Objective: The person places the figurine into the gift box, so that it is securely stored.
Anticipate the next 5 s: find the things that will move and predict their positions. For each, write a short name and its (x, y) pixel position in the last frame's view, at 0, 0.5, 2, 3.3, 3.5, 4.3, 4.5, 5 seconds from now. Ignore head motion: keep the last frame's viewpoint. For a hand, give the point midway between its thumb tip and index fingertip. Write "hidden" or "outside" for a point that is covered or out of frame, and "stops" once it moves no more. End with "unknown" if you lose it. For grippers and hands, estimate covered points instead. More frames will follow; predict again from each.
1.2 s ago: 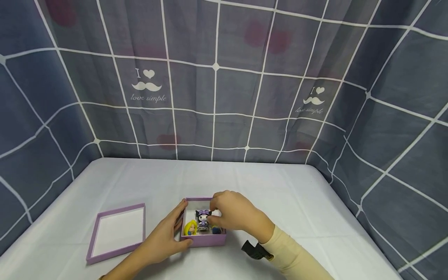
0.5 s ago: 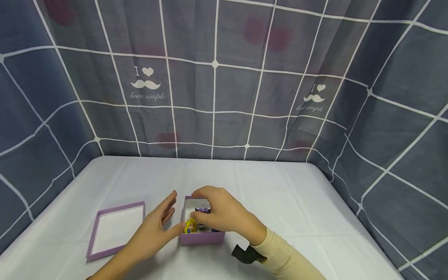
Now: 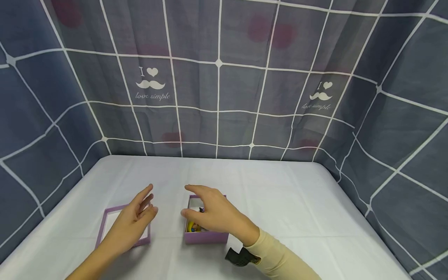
purple gift box lid: (124, 227) (124, 227) (127, 227) (151, 194) (161, 189) (179, 179) (184, 180) (198, 181)
left hand: (152, 197) (118, 194) unknown
right hand: (180, 200) (164, 203) (135, 236) (166, 199) (176, 194) (199, 182) (205, 182) (219, 183)

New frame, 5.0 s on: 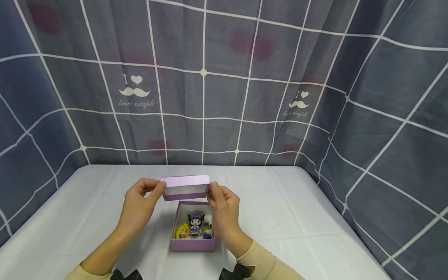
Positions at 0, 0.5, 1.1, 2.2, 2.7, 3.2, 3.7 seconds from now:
purple gift box lid: (186, 187) (192, 194) (195, 207) (197, 213) (196, 216) (195, 217) (195, 220)
left hand: (159, 185) (170, 202) (170, 226) (173, 233) (172, 234) (171, 236) (170, 239)
right hand: (207, 188) (212, 192) (213, 213) (213, 225) (212, 226) (212, 228) (212, 233)

